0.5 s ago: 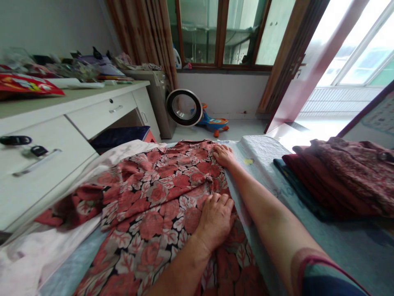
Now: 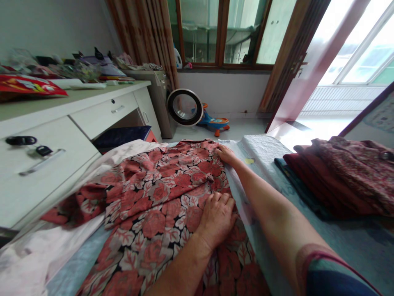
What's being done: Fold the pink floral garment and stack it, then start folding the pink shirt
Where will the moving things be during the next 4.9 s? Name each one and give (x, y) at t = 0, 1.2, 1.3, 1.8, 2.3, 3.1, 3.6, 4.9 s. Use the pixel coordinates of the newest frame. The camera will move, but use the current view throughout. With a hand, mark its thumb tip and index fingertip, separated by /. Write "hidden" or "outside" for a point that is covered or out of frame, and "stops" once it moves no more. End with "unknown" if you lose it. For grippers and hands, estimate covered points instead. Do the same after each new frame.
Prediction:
pink floral garment: (177, 210) (177, 214) (178, 214) (179, 218) (183, 228) (179, 236) (176, 239) (184, 246)
left hand: (237, 216)/(235, 206) (237, 214)/(236, 205) (236, 215)/(235, 206) (232, 211)/(231, 209) (220, 206)/(226, 207) (193, 203)/(198, 199) (127, 201)/(127, 191) (211, 252)/(232, 225)
right hand: (215, 150)/(215, 149) (212, 165)/(211, 158) (212, 168)/(211, 161) (217, 176)/(214, 170) (228, 215)/(222, 197) outside/(248, 292) (237, 293)/(228, 285) (238, 213)/(226, 208)

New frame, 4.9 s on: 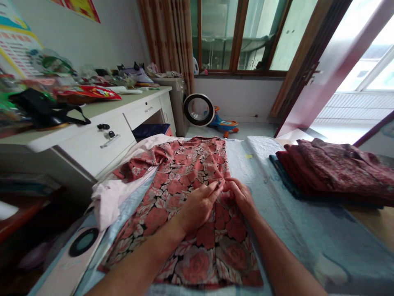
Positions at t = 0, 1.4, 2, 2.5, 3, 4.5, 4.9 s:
left hand: (211, 200)/(225, 185) (195, 211)/(206, 205) (201, 212)/(206, 210) (202, 227)/(203, 223) (194, 213)/(195, 214) (193, 173)/(198, 171) (194, 170)/(198, 170)
right hand: (230, 182)/(224, 181) (223, 192)/(220, 191) (219, 208)/(219, 200) (226, 208)/(229, 205) (226, 220)/(227, 211) (217, 159)/(213, 154) (216, 159)/(211, 154)

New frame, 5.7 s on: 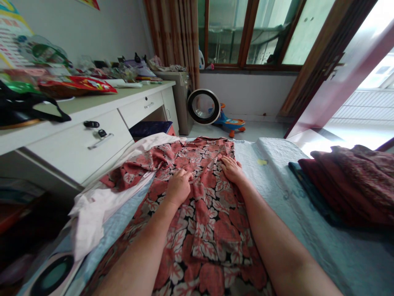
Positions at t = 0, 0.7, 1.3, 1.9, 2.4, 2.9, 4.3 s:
pink floral garment: (196, 203) (196, 204) (195, 206) (192, 212) (193, 209) (189, 211) (188, 216)
left hand: (188, 179)/(193, 179) (219, 198)/(213, 179) (206, 183)/(206, 171) (194, 178)/(197, 178) (198, 182)/(204, 176) (202, 191)/(206, 183) (146, 190)/(149, 182)
right hand: (221, 164)/(219, 159) (221, 164)/(221, 157) (216, 168)/(216, 161) (220, 167)/(218, 160) (226, 200)/(224, 186) (225, 238)/(221, 215) (199, 203)/(196, 198)

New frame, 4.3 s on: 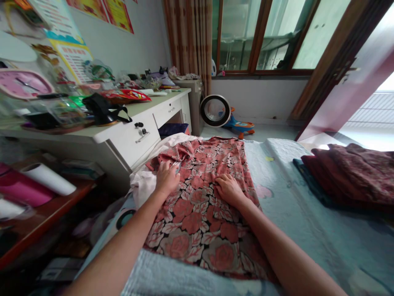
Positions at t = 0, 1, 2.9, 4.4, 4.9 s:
pink floral garment: (208, 195) (214, 192) (220, 195) (224, 193) (226, 194)
left hand: (177, 173)/(178, 168) (204, 182)/(209, 178) (189, 213)/(195, 205) (196, 206)/(198, 211) (208, 224)/(213, 223)
right hand: (217, 186)/(214, 183) (220, 184)/(217, 180) (235, 170)/(237, 162) (255, 139)/(257, 134) unknown

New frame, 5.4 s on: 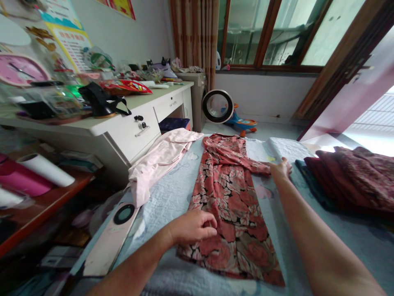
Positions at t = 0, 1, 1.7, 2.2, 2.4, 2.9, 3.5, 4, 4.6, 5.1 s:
pink floral garment: (225, 192) (222, 184) (224, 180) (223, 179) (223, 180) (223, 179) (222, 180) (221, 182) stops
left hand: (215, 232)/(218, 232) (206, 144)/(206, 140) (211, 136)/(212, 135) (210, 133)/(212, 131) (209, 136)/(210, 130) (206, 138)/(209, 135) (208, 137)/(208, 133) (221, 150)/(217, 144) stops
right hand: (268, 162)/(276, 155) (241, 159)/(241, 154) (244, 156)/(242, 156) (246, 155)/(243, 154) (246, 155)/(244, 152) (249, 153)/(246, 148) (251, 156)/(250, 152) (268, 164)/(265, 160) (270, 161)/(269, 162) (275, 153)/(275, 155)

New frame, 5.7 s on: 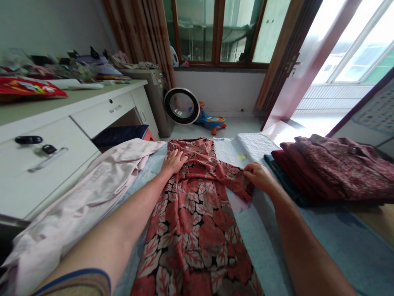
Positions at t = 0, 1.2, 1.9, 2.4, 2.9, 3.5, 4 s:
right hand: (245, 173)/(243, 174) (246, 171)/(247, 175) (257, 160)/(254, 158) (245, 169)/(247, 172) (243, 164)/(243, 164) (245, 178)/(242, 178) (242, 177)/(238, 180)

